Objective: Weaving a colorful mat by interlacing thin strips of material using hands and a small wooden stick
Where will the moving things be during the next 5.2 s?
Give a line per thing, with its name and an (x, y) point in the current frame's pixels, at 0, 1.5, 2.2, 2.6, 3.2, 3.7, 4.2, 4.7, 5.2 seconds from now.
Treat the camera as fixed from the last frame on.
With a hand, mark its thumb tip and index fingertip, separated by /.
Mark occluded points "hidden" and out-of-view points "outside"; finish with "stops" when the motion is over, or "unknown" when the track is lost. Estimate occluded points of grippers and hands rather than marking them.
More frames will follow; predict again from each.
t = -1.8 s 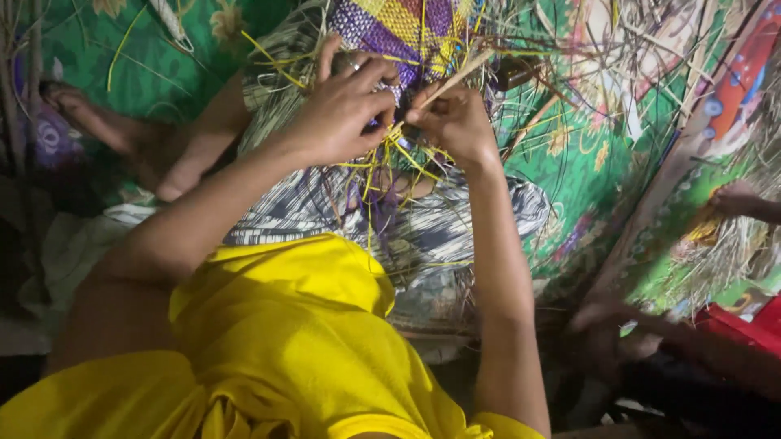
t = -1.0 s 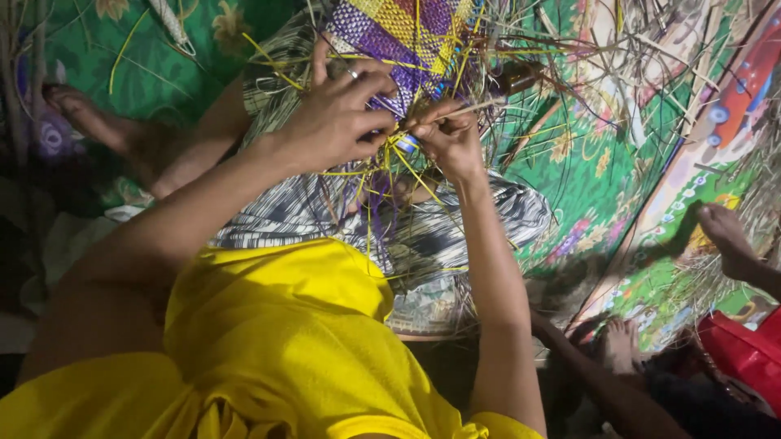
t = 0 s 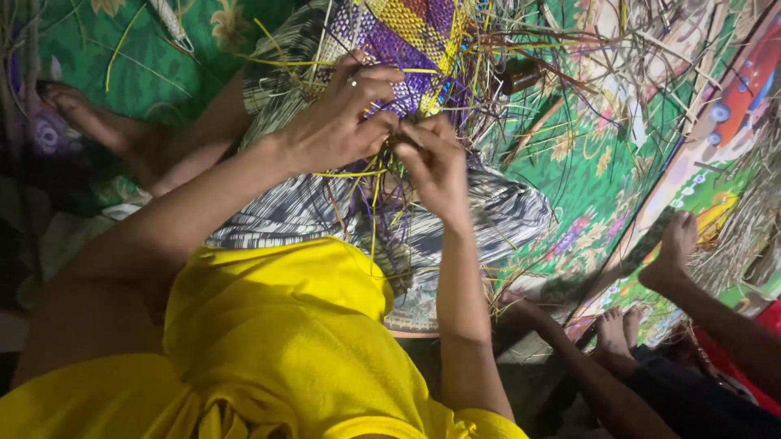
purple and yellow checkered woven mat: (393, 46) (396, 56) (395, 53) (394, 54) (396, 54) (408, 27) (403, 35) (400, 63) (397, 60)
small wooden stick: (412, 139) (393, 186) (393, 185) (394, 189) (390, 197) (421, 192) (422, 195) (422, 198) (425, 187)
left hand: (389, 121)/(384, 119) (381, 135)/(376, 137) (386, 136)/(380, 132) (382, 132)/(375, 134) (383, 133)/(375, 133) (392, 140)/(389, 133) (384, 145)/(388, 139) (370, 144)/(373, 143) (377, 144)/(371, 147)
right hand: (404, 145)/(399, 131) (408, 153)/(407, 150) (401, 156)/(404, 145) (406, 154)/(403, 142) (401, 151)/(398, 137) (406, 142)/(407, 140) (439, 148)/(428, 134) (447, 208)/(453, 174) (443, 163)/(437, 148)

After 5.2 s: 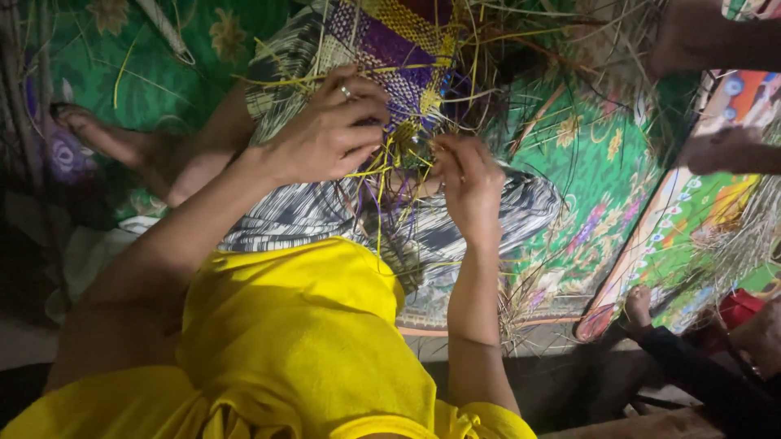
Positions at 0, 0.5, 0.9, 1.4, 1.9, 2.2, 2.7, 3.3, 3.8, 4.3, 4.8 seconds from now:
small wooden stick: (427, 183) hidden hidden hidden hidden hidden hidden (425, 143) (416, 150) (410, 148) (425, 168)
left hand: (375, 142)/(369, 145) (377, 136)/(369, 140) (376, 139)/(374, 142) (377, 136)/(374, 140) (375, 137)/(373, 139) (374, 136)/(371, 139) (378, 144)/(378, 141) (383, 132)/(376, 135) (377, 127)/(384, 122) (379, 131)/(387, 129) (359, 111)/(355, 111)
right hand: (444, 157)/(437, 142) (435, 160)/(416, 140) (434, 160)/(412, 142) (430, 158)/(415, 144) (415, 149)/(410, 147) (411, 148)/(406, 143) (420, 154)/(412, 147) (441, 154)/(437, 141) (413, 150)/(409, 139) (401, 144)/(399, 135) (407, 168)/(411, 167)

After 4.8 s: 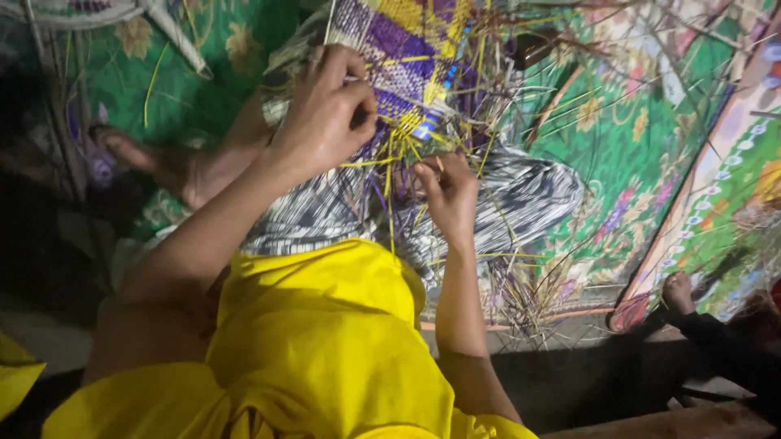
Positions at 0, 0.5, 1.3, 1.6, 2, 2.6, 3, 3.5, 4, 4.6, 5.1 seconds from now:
purple and yellow checkered woven mat: (400, 51) (399, 59) (425, 63) (418, 63) (414, 67) (413, 69) (415, 68) (413, 68) (419, 59) (431, 49) (424, 54)
small wooden stick: (437, 165) (455, 145) (457, 149) (451, 146) (436, 175) (447, 178) (429, 183) hidden hidden hidden hidden
left hand: (366, 113)/(361, 113) (346, 119)/(343, 118) (342, 106)/(338, 97) (366, 127)/(356, 109) (400, 166)/(404, 159) (397, 163)/(407, 177) (407, 151)/(414, 164) (410, 150)/(407, 170) (385, 143)/(392, 121) (406, 129)/(408, 122) (376, 127)/(410, 135)
right hand: (419, 166)/(423, 165) (441, 144)/(442, 145) (439, 156)/(453, 146) (443, 147)/(444, 141) (438, 143)/(426, 141) (423, 153)/(413, 149) (429, 152)/(411, 146) (424, 151)/(425, 137) (418, 148)/(419, 143) (425, 147)/(425, 141) (434, 144)/(423, 138)

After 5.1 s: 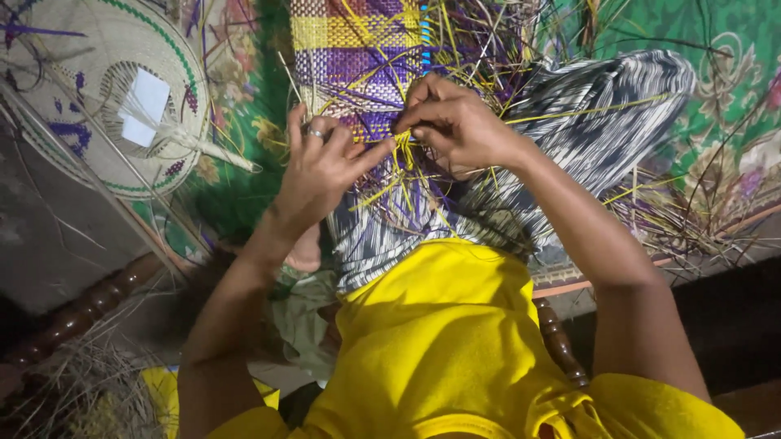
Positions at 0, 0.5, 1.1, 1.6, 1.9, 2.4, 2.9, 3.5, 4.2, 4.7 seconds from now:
purple and yellow checkered woven mat: (360, 61) (358, 59) (348, 42) (359, 46) (349, 46) (361, 40) (477, 100) (445, 105) (431, 113) (427, 180)
left hand: (361, 147)/(391, 137) (353, 149)/(392, 133) (387, 140)/(385, 124) (337, 139)/(324, 131) (304, 131)/(298, 130) (301, 122)/(294, 97) (459, 150)/(444, 106) (425, 113)/(408, 70) (331, 120)/(310, 108) (332, 161)/(342, 120)
right hand: (422, 131)/(404, 134) (401, 136)/(408, 132) (424, 145)/(433, 128) (412, 131)/(428, 93) (406, 125)/(424, 89) (391, 118)/(426, 76) (480, 187)/(511, 133) (739, 104)/(742, 80) (527, 78)/(519, 65) (557, 83)/(544, 77)

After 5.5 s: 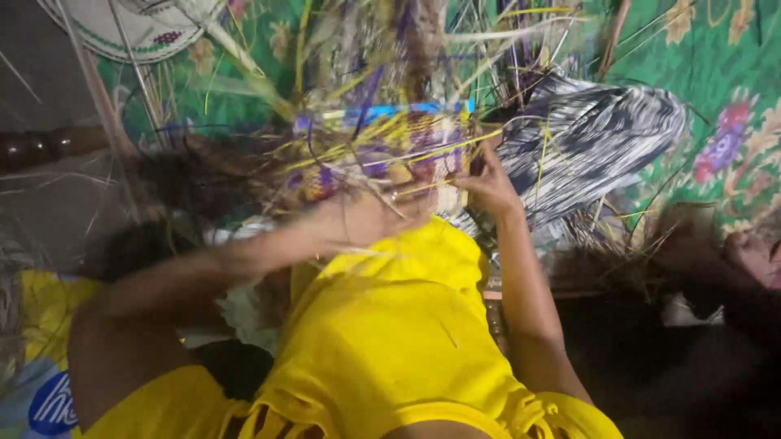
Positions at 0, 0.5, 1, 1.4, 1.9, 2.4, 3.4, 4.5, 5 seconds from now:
purple and yellow checkered woven mat: (384, 159) (375, 163) (382, 179) (380, 161) (348, 167) (356, 157) (361, 87) (356, 81) (311, 92)
left hand: (389, 216)/(406, 209) (424, 111)/(440, 78) (413, 100)/(430, 108) (355, 113)/(324, 86) (400, 92)/(412, 64) (412, 100)/(421, 64) (449, 40)/outside outside (414, 55)/(416, 50)
right hand: (449, 186)/(478, 136) (440, 180)/(453, 119) (440, 154)/(482, 100) (426, 131)/(430, 107) (431, 127)/(429, 116) (448, 71)/(455, 41) (441, 99)/(455, 88) (454, 86)/(455, 77) (451, 171)/(461, 162)

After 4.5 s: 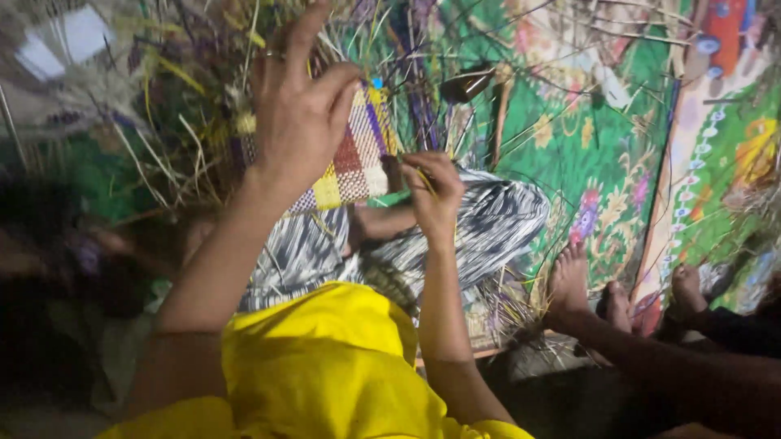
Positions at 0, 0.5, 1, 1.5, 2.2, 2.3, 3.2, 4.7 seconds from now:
purple and yellow checkered woven mat: (327, 156) (279, 162) (286, 167) (300, 175) (290, 180) (291, 177) (283, 168) (281, 173)
left hand: (363, 82)/(355, 84) (370, 142)/(372, 138) (370, 140)/(367, 140) (396, 109)/(400, 104) (364, 109)/(368, 107) (353, 120)/(355, 121) (355, 116)/(352, 113) (350, 106)/(361, 104)
right hand: (402, 168)/(403, 161) (405, 233)/(412, 226) (382, 182)/(384, 163) (398, 184)/(400, 165) (385, 169)/(387, 166) (388, 172)/(389, 170) (406, 183)/(410, 153) (392, 188)/(379, 166)

